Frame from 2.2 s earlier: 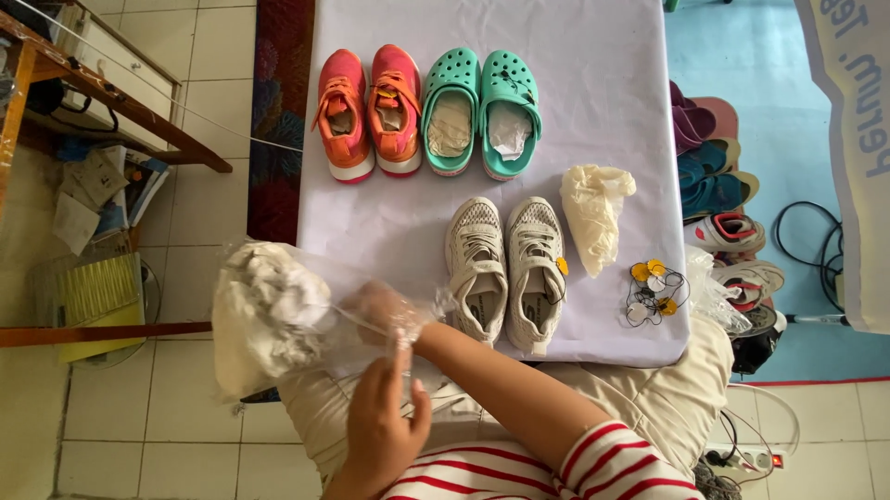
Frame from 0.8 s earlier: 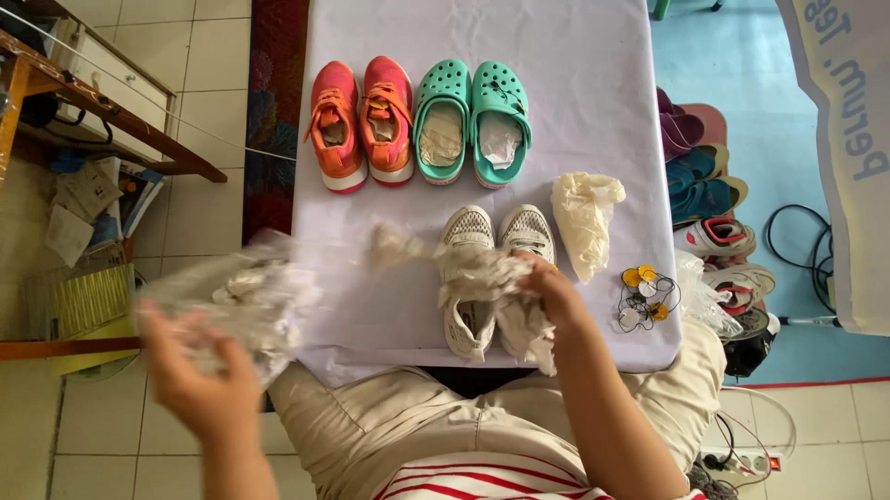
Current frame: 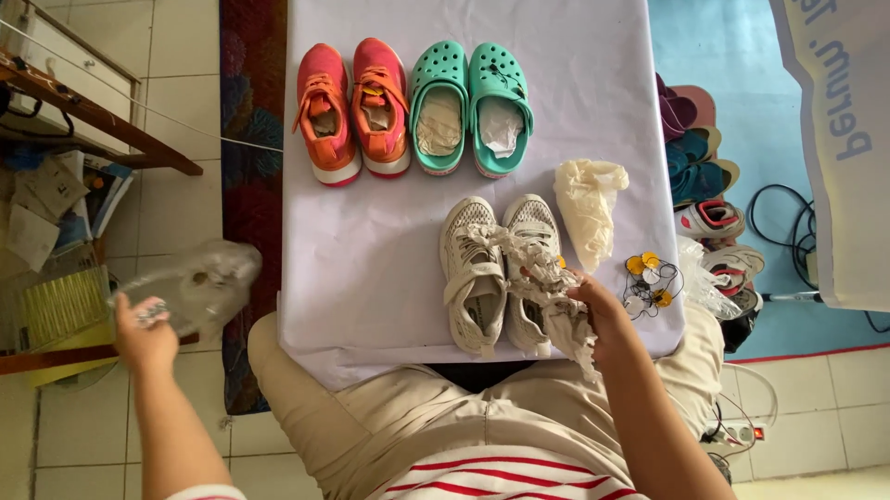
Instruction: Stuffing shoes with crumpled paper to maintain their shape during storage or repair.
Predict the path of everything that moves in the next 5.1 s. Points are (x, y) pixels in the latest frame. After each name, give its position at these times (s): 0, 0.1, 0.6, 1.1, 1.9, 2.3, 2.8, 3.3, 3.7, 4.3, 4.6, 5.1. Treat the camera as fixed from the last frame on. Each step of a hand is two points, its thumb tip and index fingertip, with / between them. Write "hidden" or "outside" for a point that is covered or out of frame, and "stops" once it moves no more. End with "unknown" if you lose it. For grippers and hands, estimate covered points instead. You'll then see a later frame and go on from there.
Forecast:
clear plastic bag of paper: (197, 289) (217, 289) (258, 308) (267, 314) hidden hidden hidden hidden hidden hidden hidden hidden
crumpled grey-white paper wad: (548, 285) (547, 287) (530, 288) (534, 285) (534, 284) (529, 286) (520, 298) (530, 297) (501, 296) (474, 319) (603, 279) (537, 287)
left hand: (155, 329)/(115, 292) (185, 322)/(149, 300) (263, 339)/(247, 337) (264, 337)/(256, 350) (267, 345)/(262, 364) (232, 341)/(235, 328) (453, 306)/(447, 250) (495, 307)/(500, 278) (459, 274)/(470, 251) (419, 281)/(437, 258) (459, 288)/(470, 263) (552, 321)/(514, 259)
right hand: (577, 296)/(556, 274) (573, 298)/(552, 279) (562, 303)/(555, 288) (564, 299)/(555, 284) (562, 298)/(555, 283) (559, 301)/(547, 283) (544, 307)/(539, 304) (558, 301)/(553, 301) (511, 308)/(511, 308) (500, 327)/(500, 320) (621, 251)/(618, 244) (557, 288)/(569, 251)

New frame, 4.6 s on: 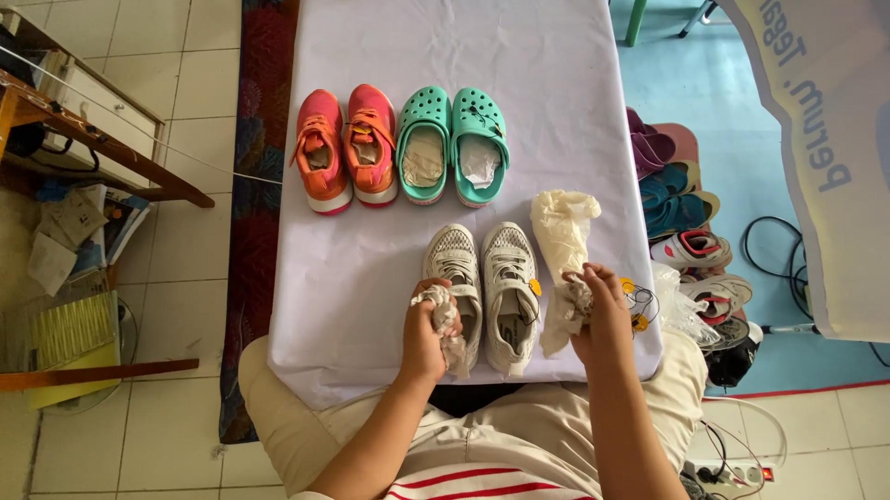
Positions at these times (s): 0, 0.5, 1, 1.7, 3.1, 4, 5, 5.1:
crumpled grey-white paper wad: (573, 299) (504, 304) (488, 302) (479, 314) (529, 312) (540, 308) (550, 297) (548, 301)
white mesh sneaker: (453, 289) (453, 289) (453, 289) (453, 289) (453, 289) (447, 292) (414, 284) (414, 284)
white mesh sneaker with yellow tag: (510, 296) (510, 296) (510, 296) (510, 296) (510, 296) (505, 291) (481, 295) (482, 294)
left hand: (434, 306)/(446, 282) (514, 335)/(484, 278) (484, 312)/(479, 303) (486, 323)/(475, 296) (513, 339)/(501, 328) (431, 315)/(427, 265) (484, 323)/(486, 309) (486, 321)/(485, 306)
right hand: (592, 272)/(591, 266) (526, 306)/(536, 270) (519, 303)/(521, 279) (496, 316)/(503, 304) (574, 289)/(534, 276) (510, 322)/(537, 295) (521, 303)/(539, 284) (522, 309)/(537, 288)

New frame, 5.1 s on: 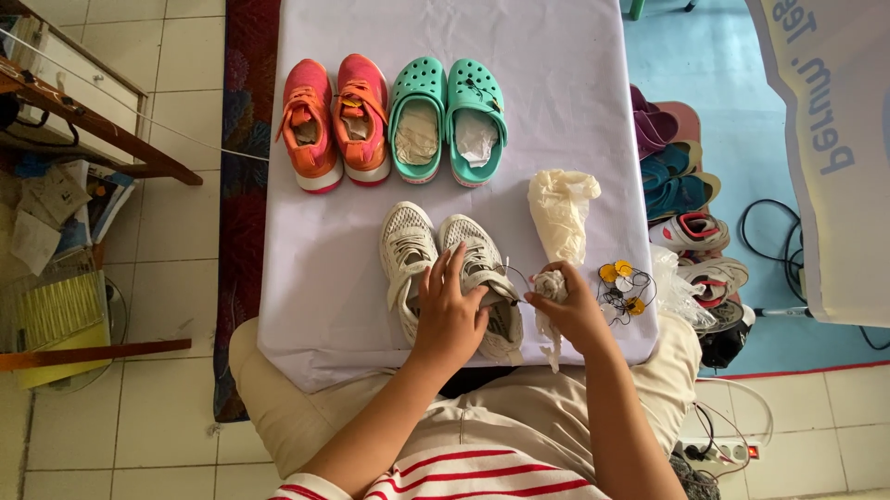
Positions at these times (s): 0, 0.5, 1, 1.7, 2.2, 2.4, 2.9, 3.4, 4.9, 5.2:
crumpled grey-white paper wad: (548, 289) (537, 260) (539, 240) (513, 260) (575, 261) (561, 275) (539, 290) (537, 300) (523, 291) (524, 290)
left hand: (484, 309)/(483, 293) (490, 309)/(483, 294) (489, 306)/(483, 293) (488, 303)/(485, 291) (489, 303)/(488, 291) (496, 315)/(498, 295) (517, 342)/(507, 298) (531, 352)/(516, 303) (485, 294)/(478, 290) (486, 291)/(478, 290)
right hand: (521, 297)/(537, 275) (526, 279)/(521, 240) (535, 253)/(536, 218) (522, 271)/(507, 248) (556, 255)/(573, 237) (564, 267)/(574, 246) (562, 274)/(556, 253) (539, 284)/(549, 266) (499, 306)/(528, 281) (500, 306)/(528, 278)

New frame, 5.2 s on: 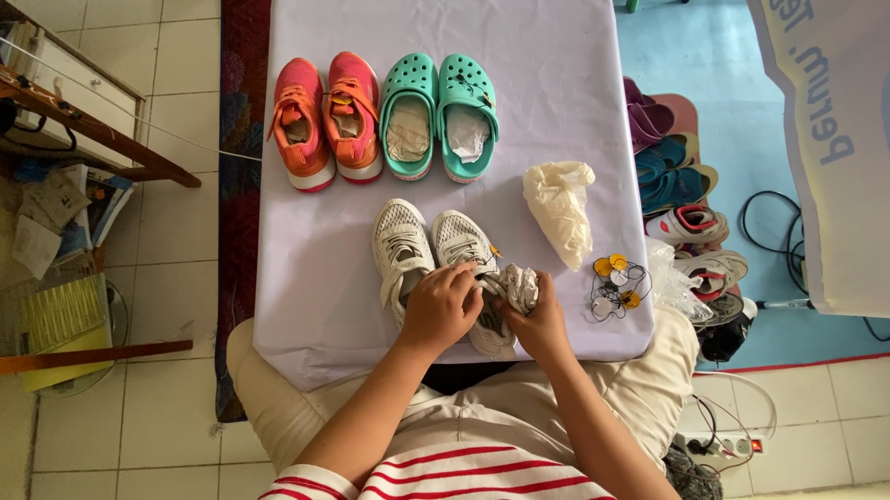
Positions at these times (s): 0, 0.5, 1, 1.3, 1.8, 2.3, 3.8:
crumpled grey-white paper wad: (517, 287) (502, 312) (489, 287) (490, 293) (511, 316) (502, 309) (493, 309)
right hand: (494, 303)/(522, 275) (497, 332)/(507, 313) (476, 313)/(481, 307) (477, 323)/(488, 313) (495, 340)/(499, 291) (489, 335)/(489, 326) (493, 315)/(493, 310)

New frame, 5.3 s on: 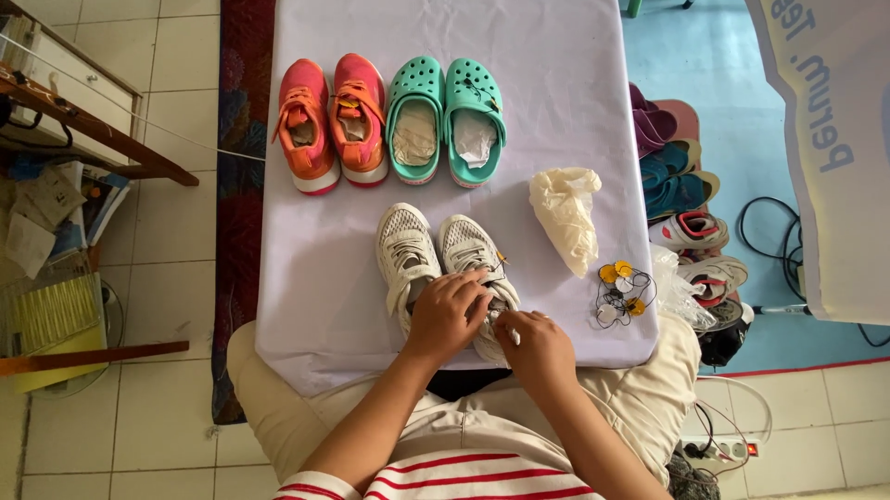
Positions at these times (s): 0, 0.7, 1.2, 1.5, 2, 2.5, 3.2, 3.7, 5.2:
right hand: (499, 329)/(498, 328) (485, 328)/(501, 312) (492, 324)/(495, 311) (492, 336)/(507, 329) (487, 324)/(496, 316) (494, 321)/(497, 306) (489, 330)/(491, 309) (498, 330)/(498, 323) (486, 317)/(490, 309)

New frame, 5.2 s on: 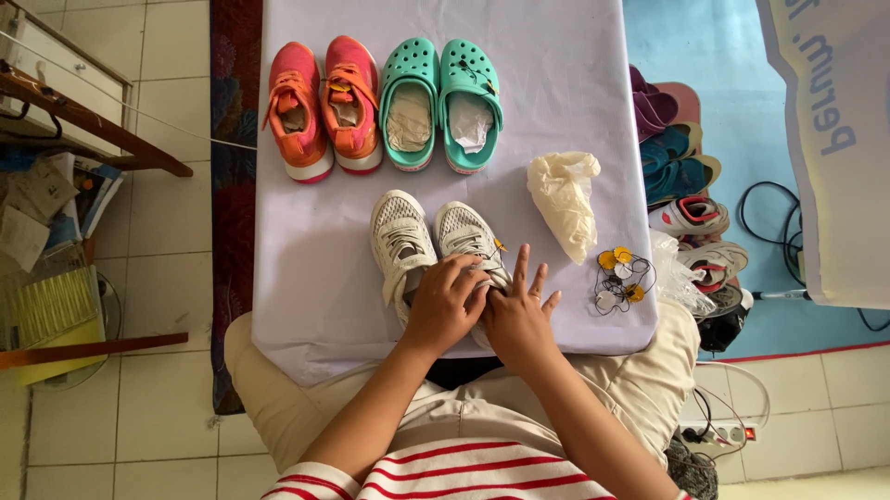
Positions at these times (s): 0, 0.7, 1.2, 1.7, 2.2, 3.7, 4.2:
right hand: (484, 306)/(488, 298) (492, 315)/(492, 300) (497, 321)/(493, 314) (484, 329)/(494, 304) (473, 325)/(492, 294) (475, 326)/(485, 279) (479, 314)/(486, 281)

